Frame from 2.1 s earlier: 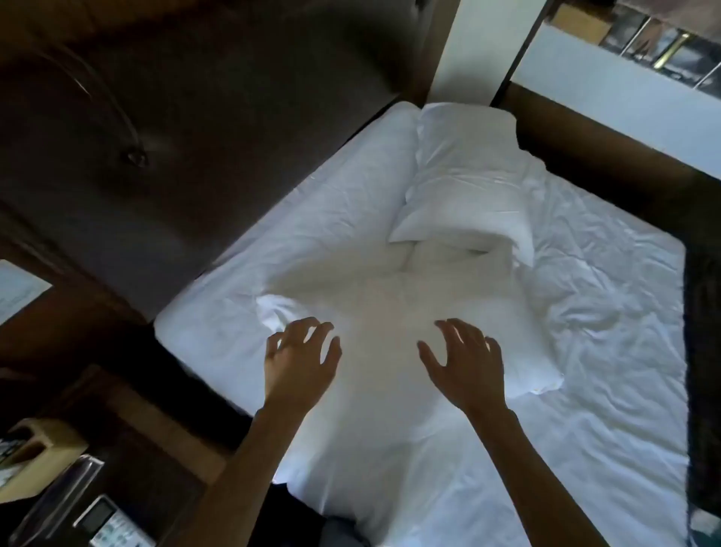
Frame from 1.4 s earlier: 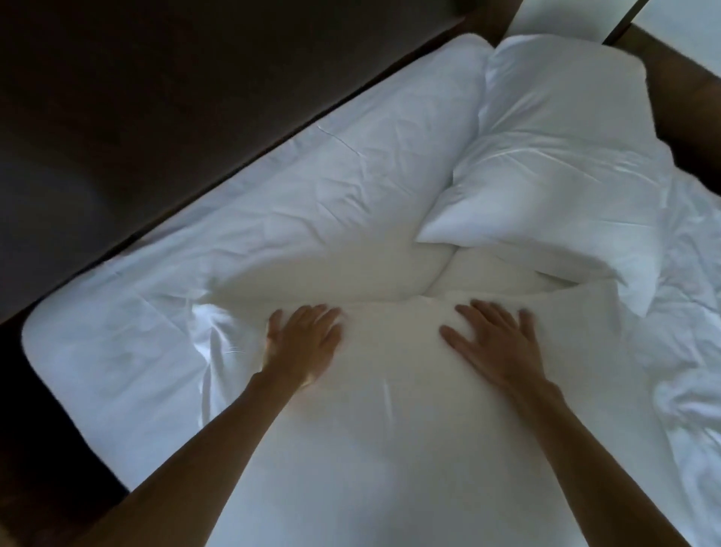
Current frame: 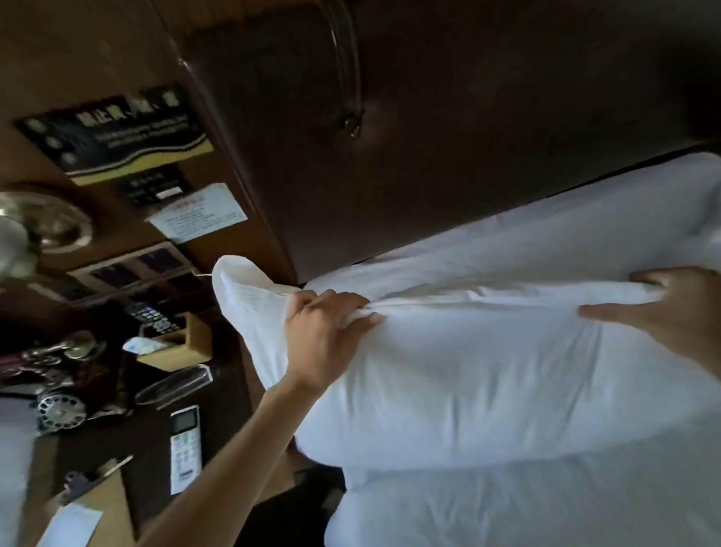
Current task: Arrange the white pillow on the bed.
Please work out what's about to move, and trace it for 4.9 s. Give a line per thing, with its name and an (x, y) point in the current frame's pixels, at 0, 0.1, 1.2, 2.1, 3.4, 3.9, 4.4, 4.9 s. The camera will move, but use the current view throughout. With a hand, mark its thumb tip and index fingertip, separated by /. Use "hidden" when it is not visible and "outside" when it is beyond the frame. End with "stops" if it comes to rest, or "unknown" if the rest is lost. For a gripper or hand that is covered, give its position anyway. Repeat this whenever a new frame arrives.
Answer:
white pillow: (484, 372) (434, 329) (310, 262) (321, 257) (348, 267) (341, 267) (340, 269) (331, 269)
left hand: (375, 308)/(364, 308) (334, 275)/(326, 276) (255, 242)/(251, 225) (213, 230)/(210, 218) (286, 300)/(295, 272) (357, 327)/(364, 327) (324, 337)/(327, 331) (342, 346)/(340, 338)
right hand: (574, 306)/(663, 317) (528, 270)/(590, 269) (368, 222)/(380, 197) (450, 188)/(465, 170) (421, 257)/(420, 230) (377, 339)/(362, 334) (433, 318)/(431, 312) (434, 318)/(435, 315)

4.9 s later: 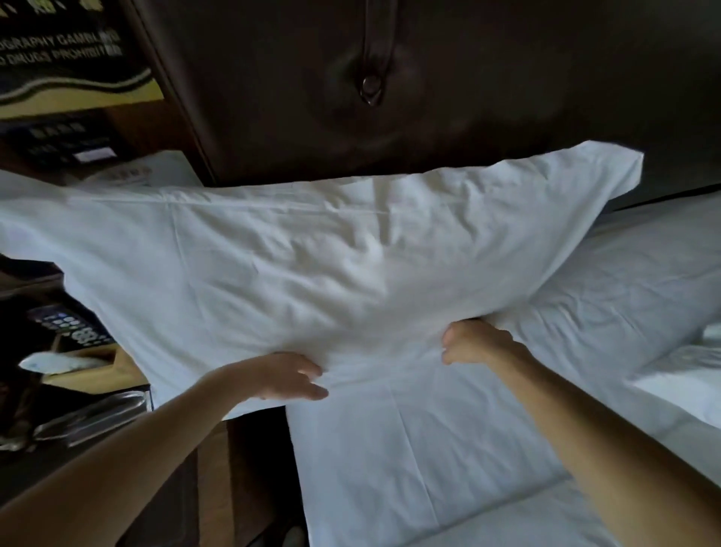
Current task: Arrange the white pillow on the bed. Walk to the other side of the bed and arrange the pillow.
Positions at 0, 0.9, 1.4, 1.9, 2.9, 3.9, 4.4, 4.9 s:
white pillow: (321, 282) (314, 286) (322, 282) (330, 327) stops
left hand: (325, 390)/(323, 375) (201, 218)/(186, 214) (180, 216)/(170, 208) (186, 56)/(203, 58) unknown
right hand: (449, 360)/(449, 355) (504, 180)/(503, 170) (563, 171)/(562, 175) (532, 91)/(551, 69) unknown

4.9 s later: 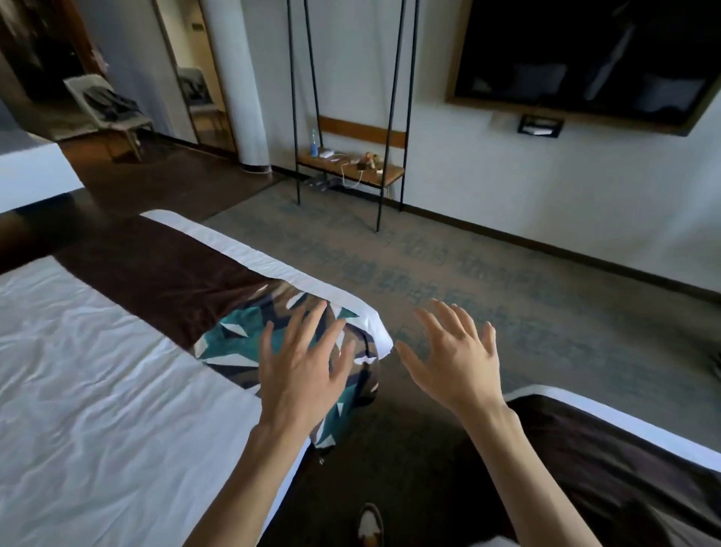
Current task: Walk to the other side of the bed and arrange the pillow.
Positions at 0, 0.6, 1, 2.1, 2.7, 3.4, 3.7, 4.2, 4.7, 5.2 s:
left hand: (344, 344)/(336, 327) (405, 214)/(396, 208) (404, 166)/(395, 164) (287, 116)/(280, 117) (217, 107)/(209, 107) (110, 111)/(99, 115) (68, 118)/(56, 122) outside outside outside
right hand: (400, 342)/(414, 306) (427, 212)/(435, 193) (425, 163)/(426, 148) (297, 109)/(293, 104) (222, 98)/(215, 96) (107, 107)/(93, 104) (62, 113)/(45, 111) outside outside outside

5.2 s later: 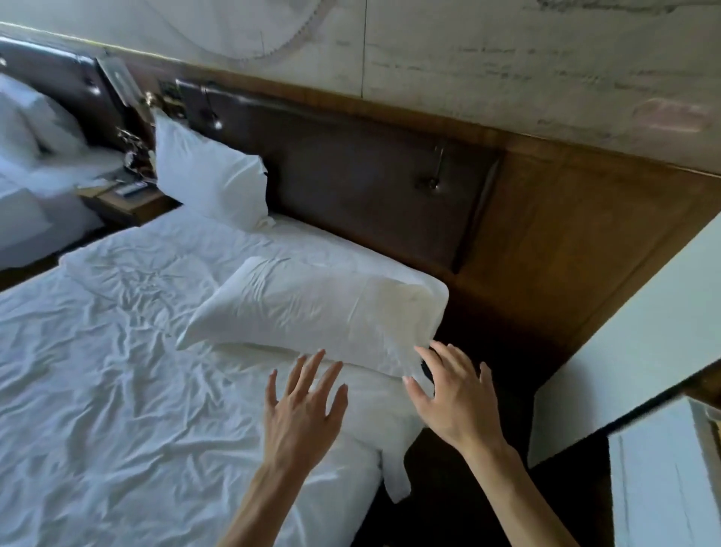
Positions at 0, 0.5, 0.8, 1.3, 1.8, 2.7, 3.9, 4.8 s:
white pillow: (321, 314) (321, 314) (321, 314) (316, 318) (321, 313) (358, 214) (367, 223) (358, 216)
left hand: (342, 388)/(340, 365) (332, 252)/(328, 246) (321, 257)/(319, 252) (302, 264)/(299, 272) (296, 267)/(289, 271) (322, 182)/(322, 184) (350, 195)/(353, 197) (320, 167)/(320, 172)
right hand: (407, 378)/(417, 345) (383, 252)/(387, 240) (349, 255)/(352, 252) (334, 270)/(340, 279) (341, 271)/(356, 287) (381, 200)/(391, 206) (368, 204)/(374, 201) (402, 200)/(406, 202)

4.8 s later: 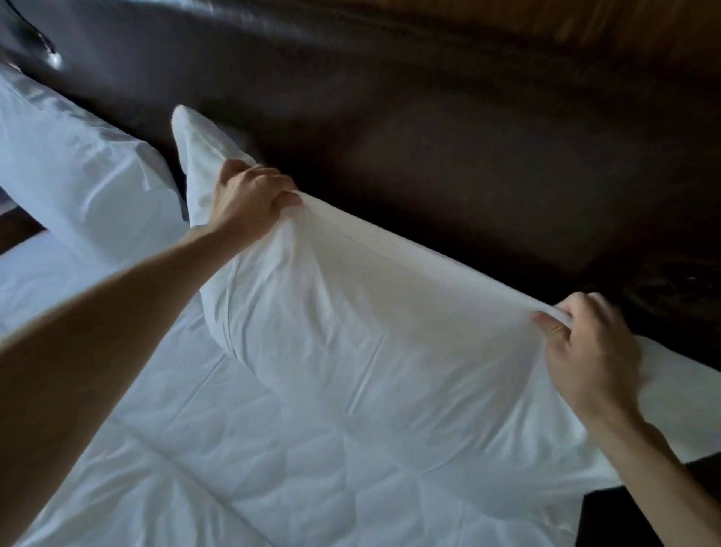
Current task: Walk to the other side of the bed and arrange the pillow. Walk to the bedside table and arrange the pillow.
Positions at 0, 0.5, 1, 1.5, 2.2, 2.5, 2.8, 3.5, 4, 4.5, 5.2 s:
white pillow: (400, 355) (398, 358) (389, 357) (393, 363) (399, 355) (385, 375) (391, 366) (333, 301) (328, 328) (323, 356) (411, 495)
left hand: (288, 189)/(290, 197) (353, 325)/(370, 297) (348, 365)/(362, 335) (257, 352)/(280, 328) (300, 404)/(306, 395) (303, 249)/(308, 262) (321, 256)/(328, 249) (240, 152)/(245, 160) unknown
right hand: (541, 316)/(561, 329) (389, 355)/(408, 319) (414, 406)/(430, 367) (471, 416)/(478, 383) (413, 459)/(404, 450) (479, 314)/(497, 319) (457, 327)/(486, 326) (460, 237)/(473, 270) unknown

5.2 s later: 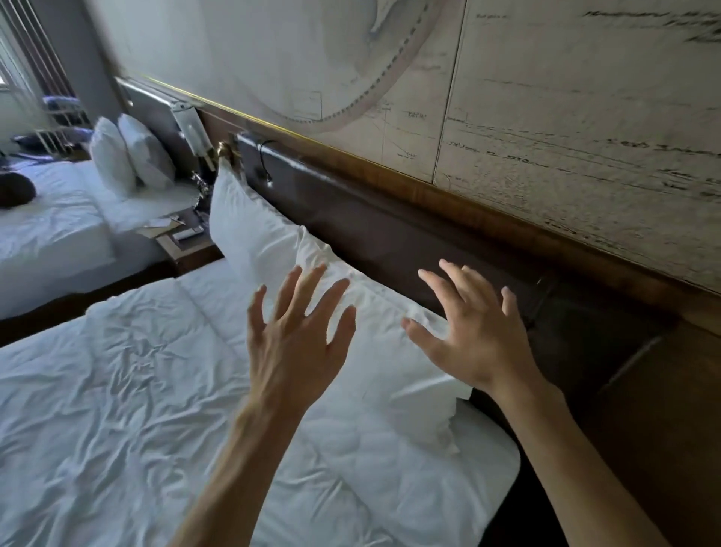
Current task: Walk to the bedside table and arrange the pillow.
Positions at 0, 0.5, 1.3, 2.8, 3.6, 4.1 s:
left hand: (345, 308)/(341, 285) (316, 479)/(291, 437) unknown
right hand: (407, 317)/(423, 268) (382, 443)/(372, 366) unknown

